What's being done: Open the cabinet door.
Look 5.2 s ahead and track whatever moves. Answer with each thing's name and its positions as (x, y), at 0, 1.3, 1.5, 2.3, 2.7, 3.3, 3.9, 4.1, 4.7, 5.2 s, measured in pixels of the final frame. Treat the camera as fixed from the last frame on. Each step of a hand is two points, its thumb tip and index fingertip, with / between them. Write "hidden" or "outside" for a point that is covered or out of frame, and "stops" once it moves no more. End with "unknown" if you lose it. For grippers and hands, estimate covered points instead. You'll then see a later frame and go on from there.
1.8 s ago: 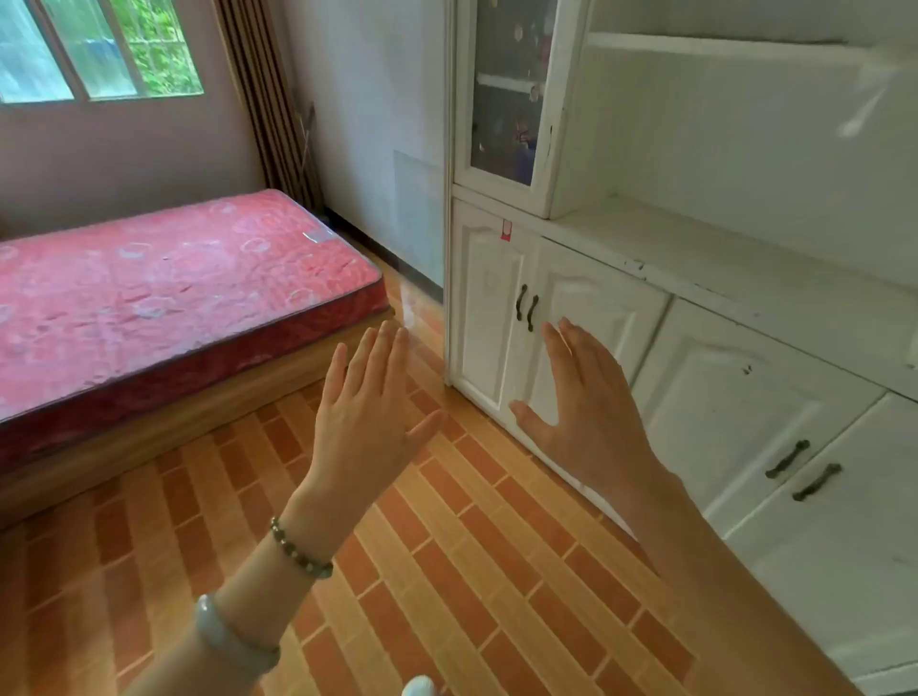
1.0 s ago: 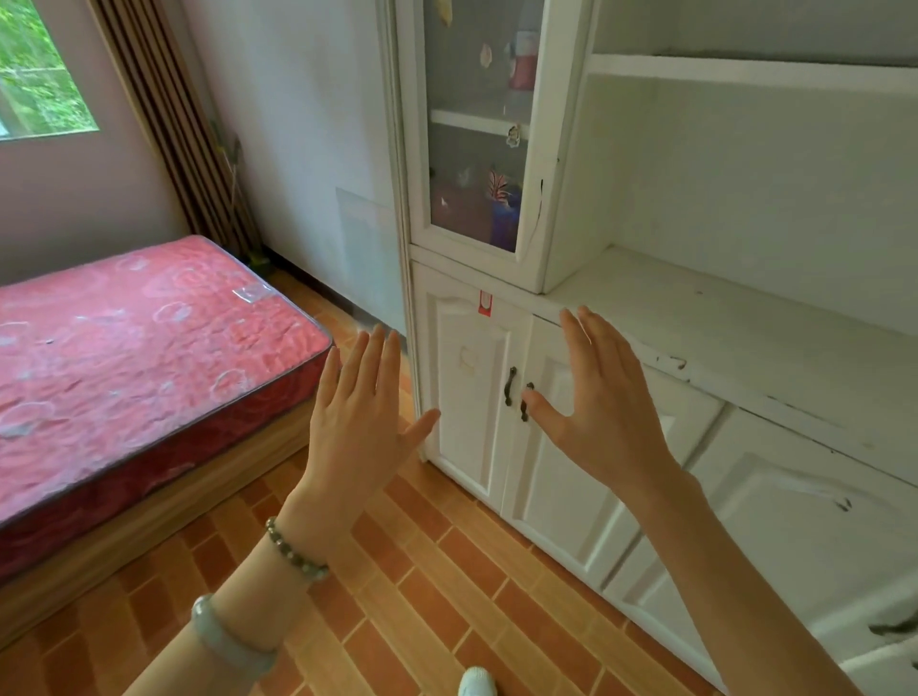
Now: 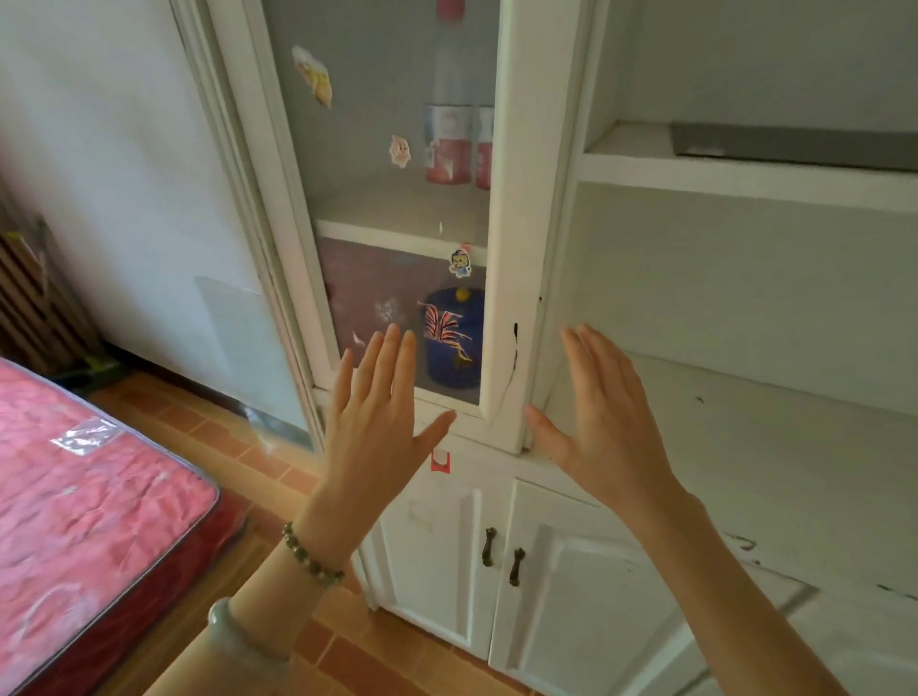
white-framed glass cabinet door: (409, 187) (409, 187) (409, 187) outside outside outside outside outside (221, 378) (221, 378)
left hand: (455, 405)/(405, 341) outside outside outside outside unknown
right hand: (522, 403)/(566, 331) outside outside outside outside outside outside outside (220, 81)/outside (466, 203)/(501, 102)

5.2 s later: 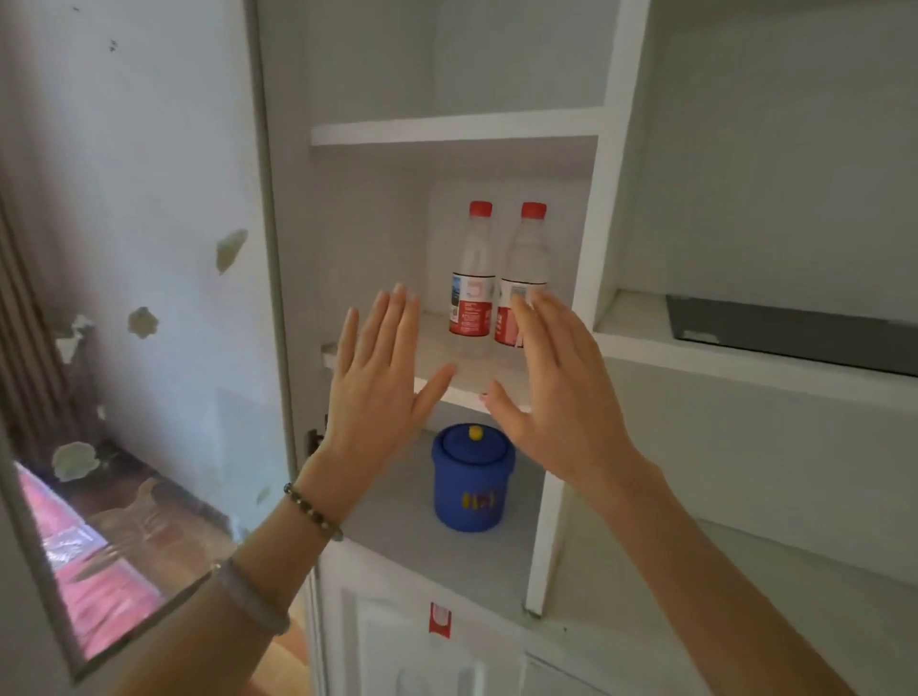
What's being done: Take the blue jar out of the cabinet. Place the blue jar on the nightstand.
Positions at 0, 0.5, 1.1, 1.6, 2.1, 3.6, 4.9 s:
blue jar with yellow-knobbed lid: (472, 478) (472, 478) (472, 478) (469, 466) (453, 467) hidden hidden
left hand: (451, 357)/(404, 297) (411, 415)/(376, 364) (432, 486)/(410, 448) (457, 500)/(450, 460) (439, 513)/(427, 468) unknown
right hand: (489, 378)/(522, 299) (441, 432)/(472, 376) (443, 510)/(477, 474) (448, 502)/(491, 471) (441, 509)/(484, 474) unknown

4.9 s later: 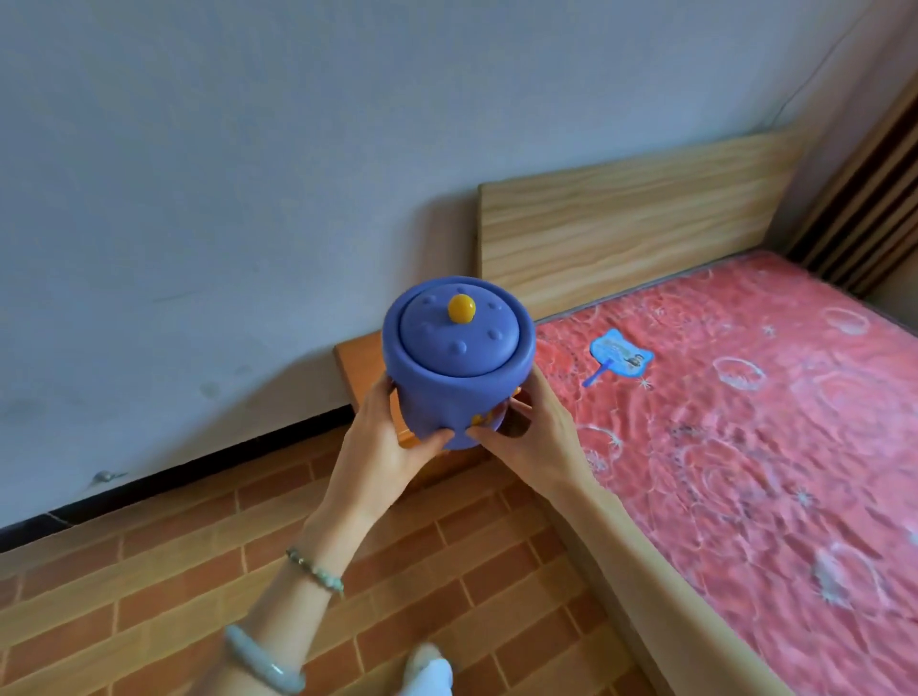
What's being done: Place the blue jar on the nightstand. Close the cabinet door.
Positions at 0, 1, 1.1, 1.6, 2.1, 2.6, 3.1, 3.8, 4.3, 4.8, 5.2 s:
blue jar with yellow-knobbed lid: (459, 359) (426, 224) (421, 243) (409, 291) (410, 289) (410, 289) (410, 289) hidden hidden hidden hidden
left hand: (454, 430)/(409, 368) (424, 294)/(400, 279) (420, 307)/(397, 295) (409, 341)/(391, 332) (407, 360)/(383, 344) (404, 306)/(374, 284) (385, 288)/(333, 273) (317, 540)/(250, 665) unknown
right hand: (466, 421)/(504, 349) (435, 286)/(438, 252) (431, 300)/(433, 271) (420, 339)/(424, 314) (429, 346)/(427, 319) (436, 293)/(430, 260) (410, 272)/(385, 231) (314, 500)/(206, 496) outside unknown

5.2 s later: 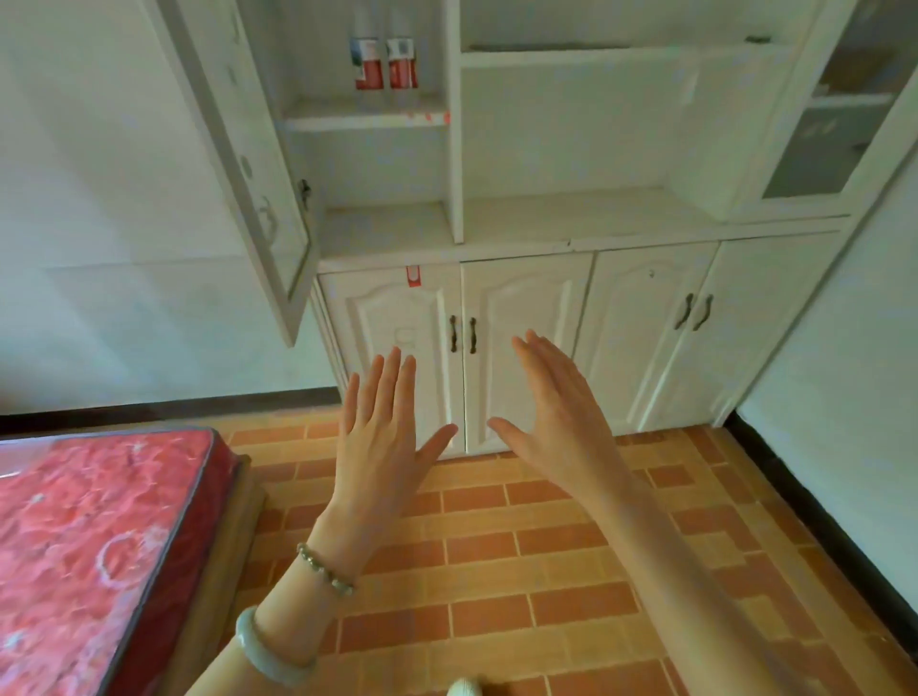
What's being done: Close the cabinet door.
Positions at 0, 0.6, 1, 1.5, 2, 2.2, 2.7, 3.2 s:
white-framed glass cabinet door: (244, 151) (244, 151) (244, 151) (249, 147) (333, 143) (350, 117) (359, 99) (351, 104)
left hand: (453, 423)/(404, 363) (343, 291)/(298, 266) (276, 276)/(233, 260) (288, 261)/(264, 240) (398, 249)/(378, 227) (434, 227)/(417, 196) (463, 215)/(449, 178) (466, 207)/(448, 173)
right hand: (487, 418)/(514, 334) (379, 279)/(382, 224) (350, 265)/(342, 216) (361, 256)/(353, 210) (432, 238)/(435, 193) (473, 225)/(480, 182) (502, 203)/(510, 164) (487, 200)/(495, 163)

